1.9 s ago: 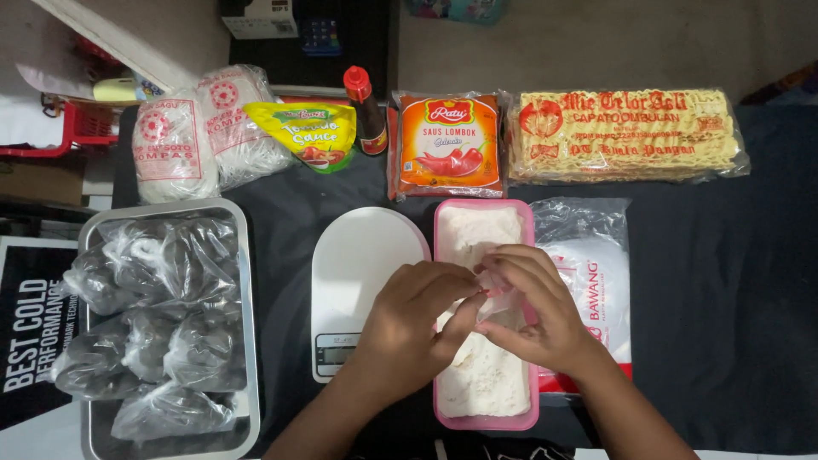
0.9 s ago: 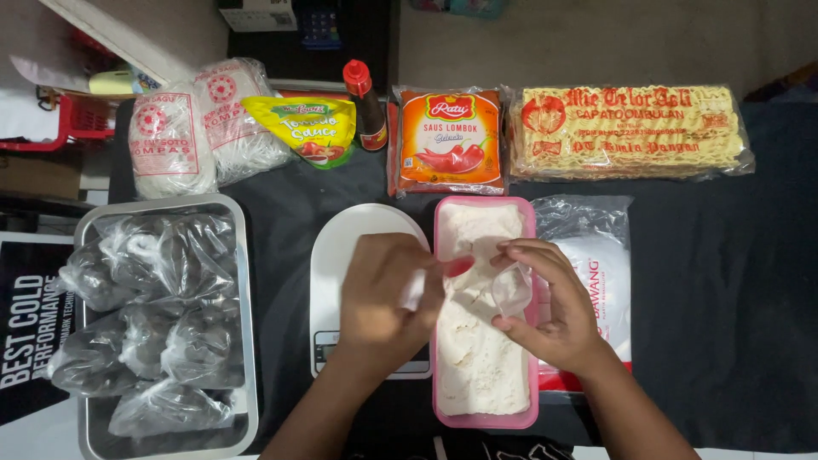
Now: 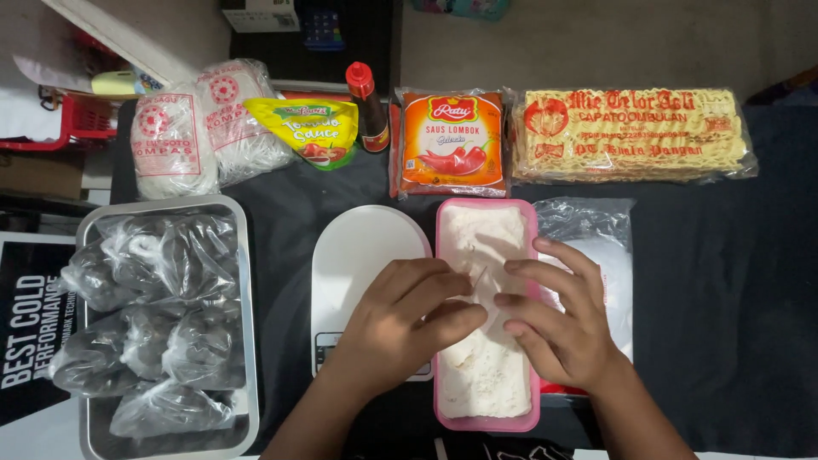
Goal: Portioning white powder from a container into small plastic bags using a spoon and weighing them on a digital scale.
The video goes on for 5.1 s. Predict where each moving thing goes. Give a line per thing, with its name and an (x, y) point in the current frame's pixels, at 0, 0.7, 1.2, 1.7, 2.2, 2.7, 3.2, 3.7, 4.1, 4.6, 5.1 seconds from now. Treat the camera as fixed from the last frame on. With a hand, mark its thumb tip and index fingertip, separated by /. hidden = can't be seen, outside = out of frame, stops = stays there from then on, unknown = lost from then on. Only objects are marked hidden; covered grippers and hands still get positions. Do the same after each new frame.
small red plastic spoon: hidden hidden hidden hidden hidden (463, 275) (464, 278) (464, 280) (448, 271) (446, 278) (493, 303)
small clear zip bag: (493, 302) (495, 305) (493, 318) (491, 330) (498, 322) (496, 328) (519, 313) (550, 298) (527, 292) (505, 296) (507, 310)
left hand: (474, 306)/(475, 310) (487, 338)/(472, 319) (494, 352)/(480, 301) (495, 359)/(505, 294) (483, 340)/(484, 335) (483, 346)/(470, 338) (479, 332)/(490, 304) (463, 279)/(442, 281) (428, 263)/(423, 272) (420, 272)/(405, 296) (463, 300)/(484, 304)
right hand: (510, 325)/(504, 299) (537, 320)/(516, 317) (533, 319)/(506, 321) (541, 335)/(517, 336) (527, 335)/(511, 332) (491, 361)/(520, 341) (509, 341)/(506, 282) (551, 329)/(539, 264) (509, 316)/(516, 253) (480, 330)/(493, 266) (485, 339)/(488, 283)

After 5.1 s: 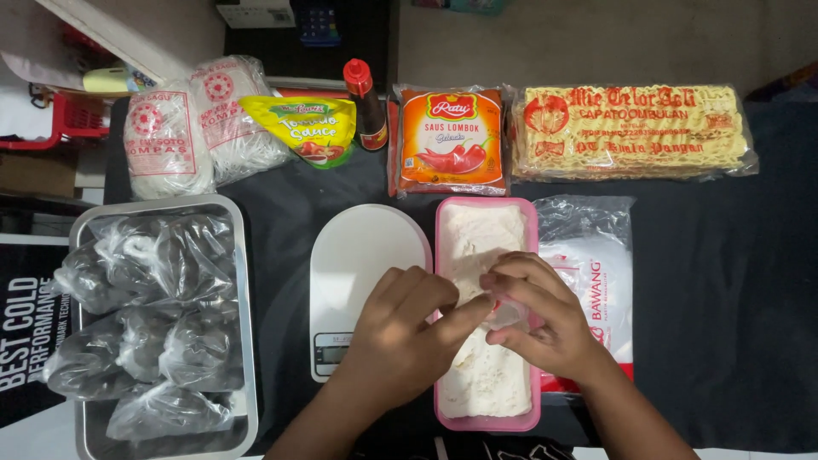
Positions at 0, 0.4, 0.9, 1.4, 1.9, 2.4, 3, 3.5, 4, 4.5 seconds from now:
small red plastic spoon: (495, 304) (494, 302) (494, 305) (495, 302) (451, 258) (452, 255) (434, 258) (457, 283) (495, 296) (489, 298)
small clear zip bag: (509, 310) (510, 310) (510, 313) (506, 300) (553, 308) (542, 300) (517, 298) (500, 299) (507, 311) (502, 310)
left hand: (465, 301)/(486, 305) (476, 317)/(480, 308) (477, 315)/(481, 308) (469, 326)/(477, 315) (436, 265)/(439, 258) (441, 266)/(440, 263) (406, 245)/(399, 270) (418, 277)/(425, 291) (470, 299)/(489, 300) (468, 308)/(470, 305)
right hand: (486, 340)/(489, 283) (483, 343)/(498, 266) (483, 336)/(492, 280) (491, 319)/(498, 259) (541, 344)/(560, 277) (535, 335)/(533, 259) (503, 335)/(512, 257) (481, 343)/(500, 263) (484, 339)/(496, 277) (479, 340)/(499, 265)

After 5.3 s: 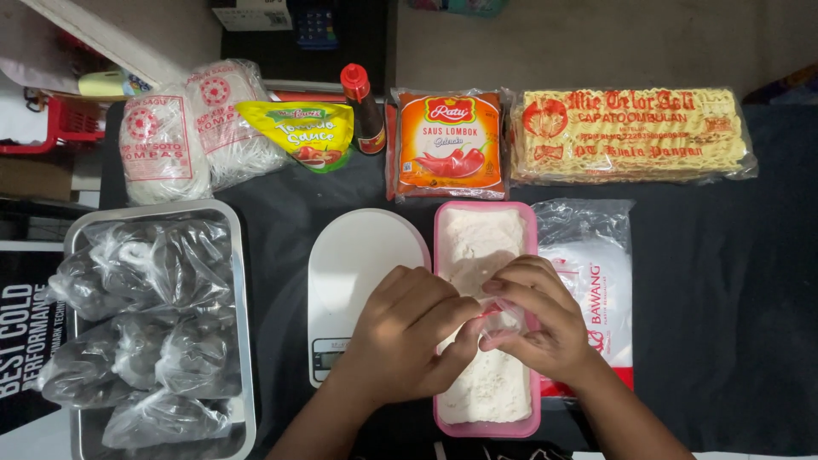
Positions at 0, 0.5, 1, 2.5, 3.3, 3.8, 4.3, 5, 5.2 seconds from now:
small red plastic spoon: (489, 308) (489, 304) (497, 306) (502, 304) (494, 307) (490, 303) (501, 306) (464, 278) (463, 277)
small clear zip bag: (502, 319) (502, 320) (504, 321) (513, 318) (506, 322) (499, 319) (513, 320) (521, 307) (513, 308)
left hand: (471, 321)/(473, 315) (476, 315)/(476, 312) (480, 329)/(481, 318) (483, 320)/(480, 311) (480, 317)/(476, 309) (476, 317)/(473, 309) (485, 324)/(482, 307) (454, 280)/(459, 287) (453, 299)/(471, 279)
right hand: (479, 346)/(491, 288) (480, 344)/(491, 283) (484, 340)/(487, 279) (486, 346)/(491, 275) (487, 351)/(489, 278) (476, 352)/(488, 274) (487, 345)/(492, 278) (489, 334)/(506, 268) (486, 340)/(502, 271)

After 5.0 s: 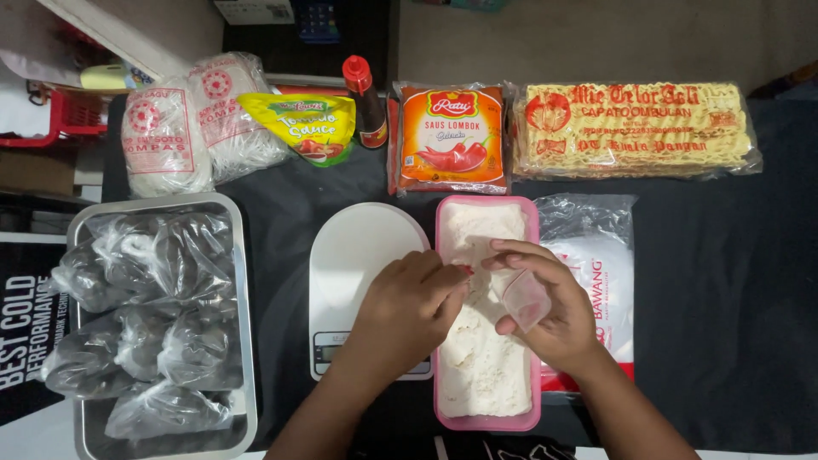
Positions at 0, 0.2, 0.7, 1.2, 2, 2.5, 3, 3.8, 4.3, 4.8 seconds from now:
small clear zip bag: (523, 299) (515, 301) (498, 299) (497, 303) (495, 324) (503, 323) (497, 310) (506, 313) (530, 296) (579, 290)
left hand: (456, 272)/(461, 279) (455, 291)/(473, 271) (482, 301)/(482, 308) (488, 323)/(472, 306) (494, 336)/(507, 291) (495, 345)/(495, 313) (482, 335)/(489, 332) (481, 322)/(490, 320) (476, 304)/(472, 271) (458, 273)/(444, 274)
right hand: (491, 326)/(509, 260) (488, 332)/(504, 263) (501, 334)/(499, 286) (533, 319)/(515, 308) (512, 362)/(512, 338) (499, 355)/(514, 336) (499, 345)/(515, 335) (496, 350)/(511, 297) (537, 304)/(519, 284) (589, 315)/(564, 272)

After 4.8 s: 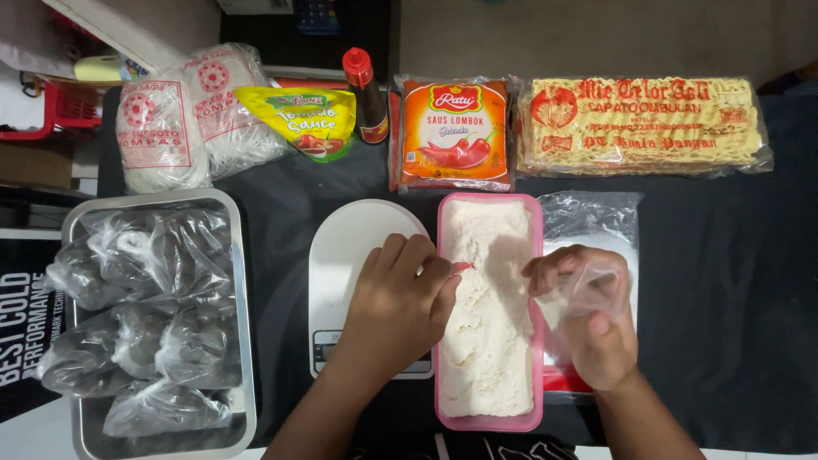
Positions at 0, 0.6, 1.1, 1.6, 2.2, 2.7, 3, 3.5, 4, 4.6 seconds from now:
small red plastic spoon: (461, 267) (454, 261) (449, 267) (454, 273) (454, 273) (454, 273) (464, 276) (470, 276) (466, 281) (426, 277)
small clear zip bag: (584, 291) (543, 309) (549, 314) (523, 309) (504, 319) (511, 315) (552, 300) (562, 300) (553, 309) (513, 308)
left hand: (460, 273)/(445, 273) (444, 265)/(430, 275) (429, 258)/(414, 280) (461, 289)/(453, 266) (503, 350)/(507, 352) (509, 363)/(511, 344) (464, 283)/(455, 259) (463, 282)/(464, 279) (451, 278)/(472, 274) (392, 266)/(408, 267)
right hand: (595, 318)/(569, 273) (530, 332)/(526, 280) (514, 345)/(538, 280) (500, 346)/(524, 274) (493, 330)/(483, 289) (508, 334)/(496, 284) (567, 330)/(534, 273) (571, 327)/(539, 269) (554, 341)/(527, 275) (493, 334)/(504, 280)

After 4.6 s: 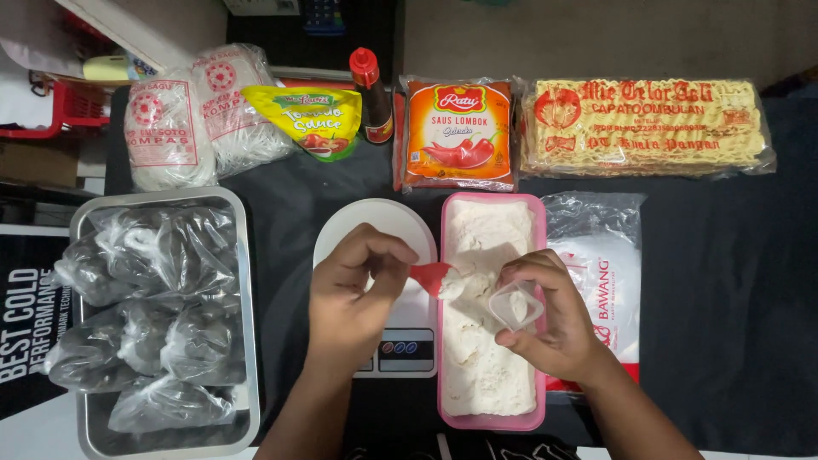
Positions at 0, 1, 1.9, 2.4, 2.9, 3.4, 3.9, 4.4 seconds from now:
small red plastic spoon: (429, 275) (498, 301) (458, 306) (453, 288) (450, 276) (433, 278) (453, 297) (493, 297)
small clear zip bag: (516, 307) (516, 320) (525, 317) (559, 311) (547, 306) (519, 310) (506, 309) (507, 310)
left hand: (396, 264)/(412, 265) (497, 343)/(505, 318) (411, 324)/(423, 319) (450, 288)/(460, 284) (434, 274)/(445, 270) (411, 268)/(416, 267) (430, 289)/(432, 287) (488, 326)/(496, 301)
right hand: (496, 333)/(507, 278) (493, 339)/(493, 292) (502, 343)/(515, 285) (559, 360)/(539, 278) (543, 347)/(531, 267) (499, 349)/(512, 275) (476, 335)/(497, 269) (486, 329)/(495, 269)

